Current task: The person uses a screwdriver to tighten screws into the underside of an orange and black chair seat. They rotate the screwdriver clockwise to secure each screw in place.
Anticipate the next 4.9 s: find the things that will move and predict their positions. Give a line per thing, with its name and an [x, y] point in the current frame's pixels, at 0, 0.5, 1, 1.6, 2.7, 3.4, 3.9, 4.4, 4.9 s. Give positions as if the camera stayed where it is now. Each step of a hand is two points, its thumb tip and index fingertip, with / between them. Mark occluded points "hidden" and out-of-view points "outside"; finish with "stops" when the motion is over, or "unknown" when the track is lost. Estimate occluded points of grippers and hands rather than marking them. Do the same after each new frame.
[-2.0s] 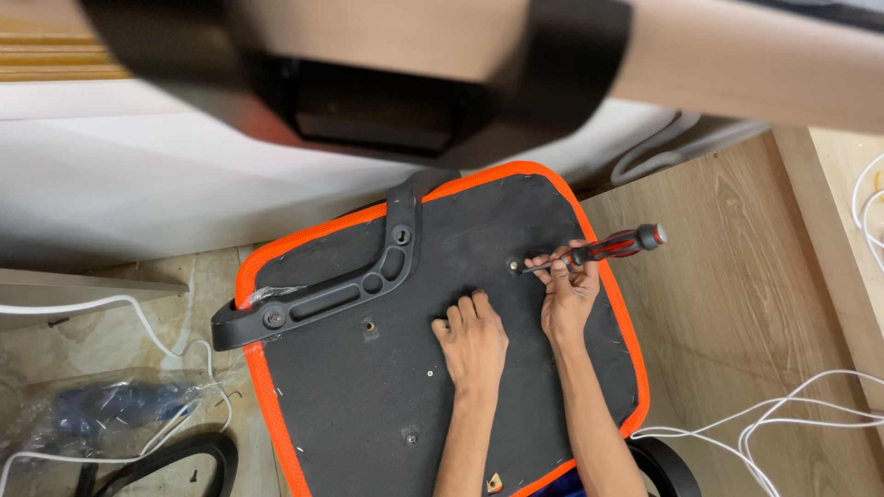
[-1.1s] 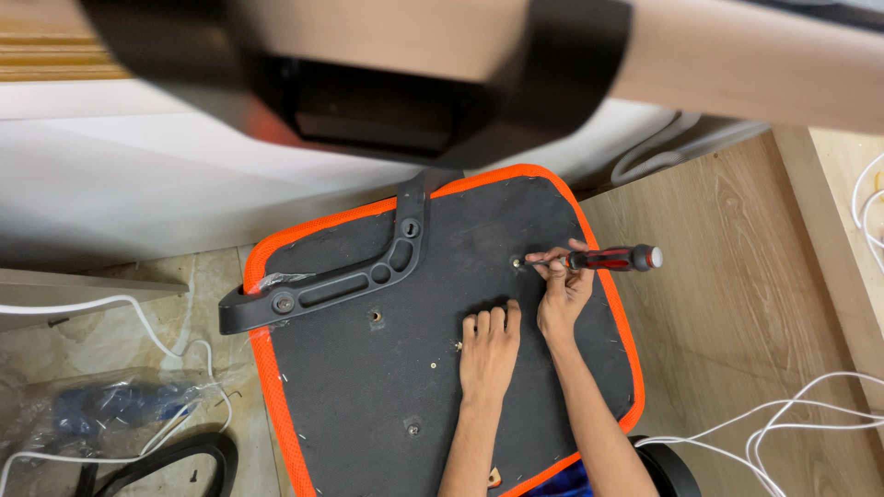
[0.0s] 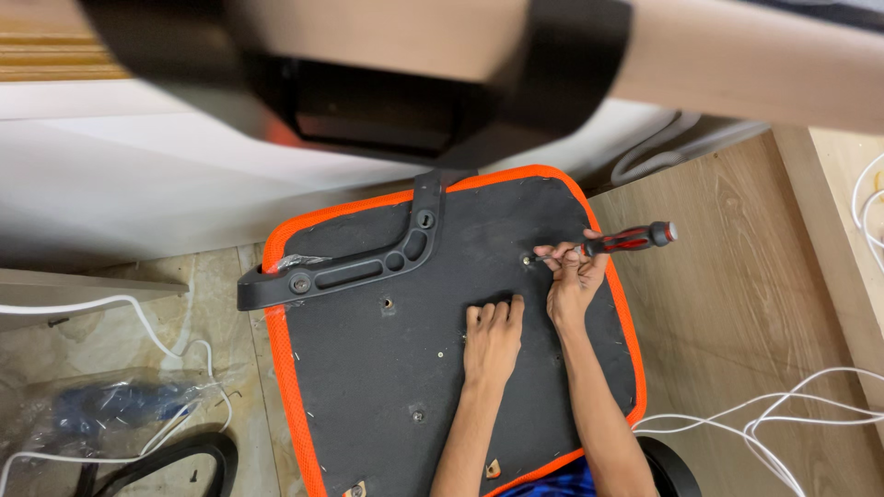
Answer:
red and black screwdriver: [612, 243] [604, 242] [618, 248] [609, 252] [609, 241] [598, 237] [593, 243] [581, 246] [596, 233]
left hand: [510, 315]/[515, 296] [512, 313]/[518, 294] [518, 301]/[515, 290] [517, 299]/[515, 288] [518, 294]/[516, 283] [538, 273]/[534, 254] [533, 277]/[531, 252] stops
right hand: [570, 247]/[584, 229] [553, 250]/[576, 228] [571, 252]/[593, 231] [564, 256]/[586, 231] [566, 251]/[581, 231] [580, 249]/[576, 232] [579, 258]/[566, 245] [571, 263]/[556, 248] [596, 244]/[572, 229]

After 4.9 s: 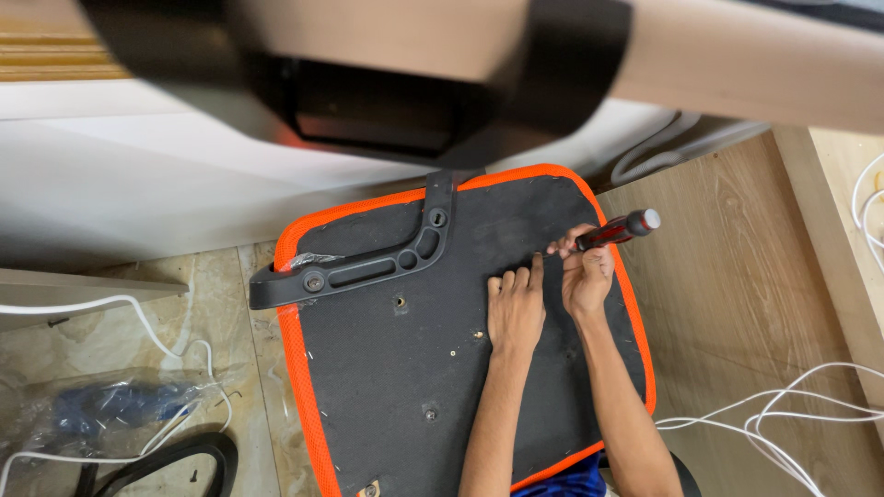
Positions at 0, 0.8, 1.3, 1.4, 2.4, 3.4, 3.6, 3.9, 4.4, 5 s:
red and black screwdriver: [602, 236] [583, 233] [595, 228] [602, 230] [580, 234] [597, 238] [570, 240] [597, 219] [609, 233] [599, 221]
right hand: [602, 247]/[578, 232] [584, 247]/[579, 228] [590, 244]/[582, 228] [591, 245]/[580, 227] [552, 249]/[554, 240] [548, 250]/[555, 237] [547, 249]/[544, 249] [550, 249]/[552, 248] [556, 249]/[560, 240] [549, 251]/[552, 243]

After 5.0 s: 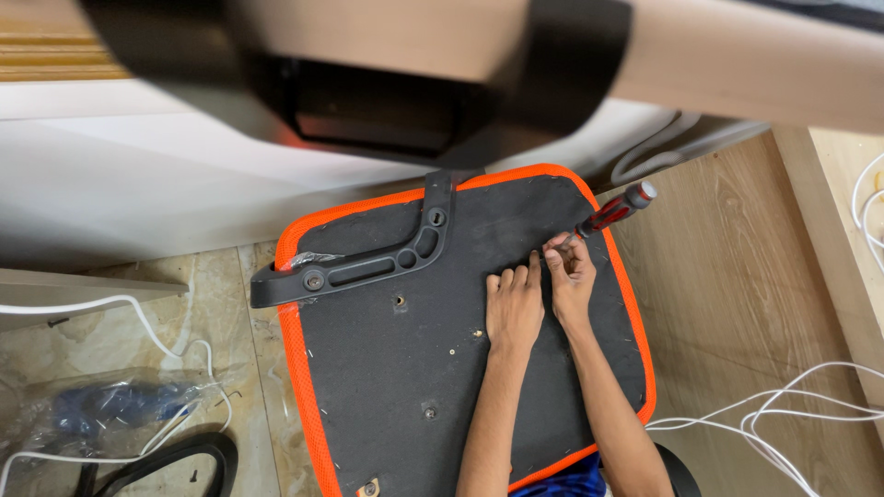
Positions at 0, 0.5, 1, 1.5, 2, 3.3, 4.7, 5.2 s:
red and black screwdriver: [598, 221] [606, 223] [610, 233] [614, 238] [611, 242] [531, 298] [534, 283] [534, 282]
left hand: [532, 281]/[532, 252] [532, 281]/[531, 254] [532, 281]/[531, 254] [531, 281]/[531, 253] [531, 279]/[530, 252] [547, 300]/[550, 269] [545, 287]/[531, 303] [545, 288]/[529, 305]
right hand: [549, 251]/[552, 243] [550, 249]/[555, 243] [552, 249]/[555, 249] [553, 248]/[556, 245] [553, 252]/[552, 243] [533, 274]/[536, 254] [536, 274]/[543, 255] [540, 268]/[542, 254]

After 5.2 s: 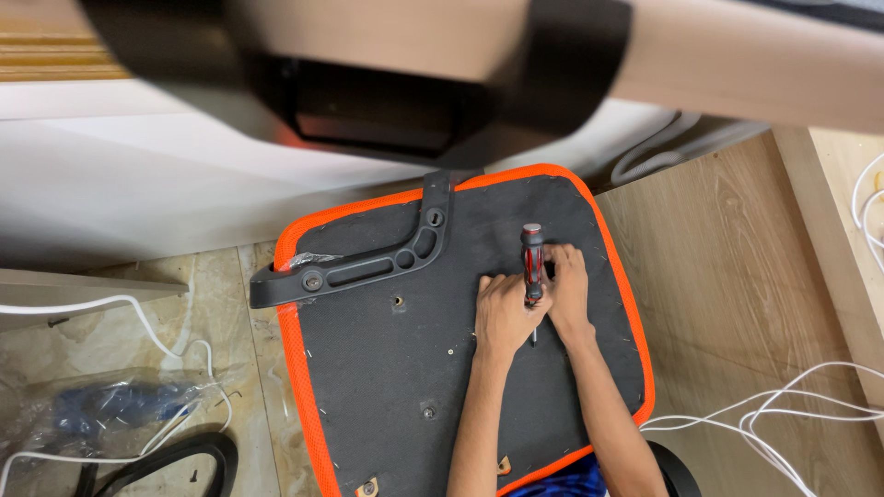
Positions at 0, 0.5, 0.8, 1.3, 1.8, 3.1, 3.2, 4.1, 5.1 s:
left hand: [544, 286]/[528, 303] [545, 286]/[529, 299] [547, 286]/[530, 300] [542, 287]/[528, 301] [544, 285]/[529, 299] [546, 284]/[527, 256] stops

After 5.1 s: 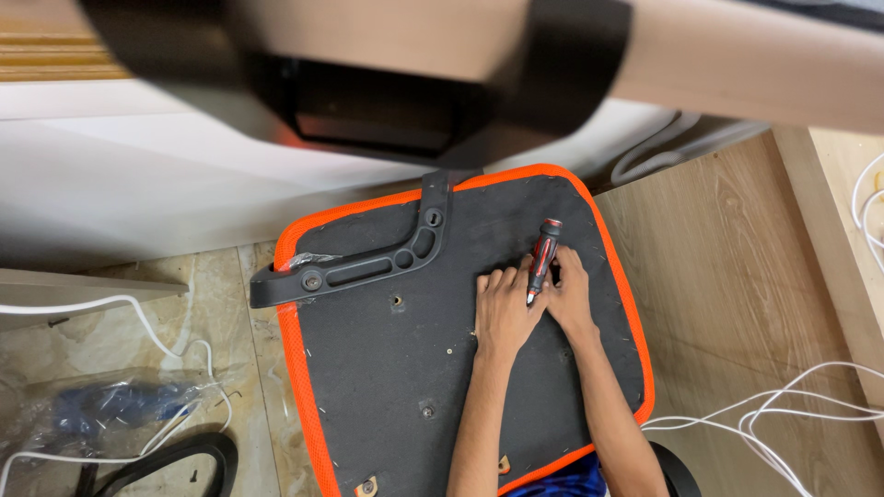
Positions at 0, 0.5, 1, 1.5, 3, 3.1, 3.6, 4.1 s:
red and black screwdriver: [537, 276] [534, 274] [533, 272] [535, 274] [534, 272] [531, 272] [518, 269] [525, 275]
right hand: [545, 270]/[543, 252] [541, 270]/[541, 262] [535, 264]/[547, 238] [542, 272]/[538, 255] [540, 272]/[539, 258] [537, 276]/[536, 254] [520, 302]/[520, 295] [522, 287]/[523, 278]

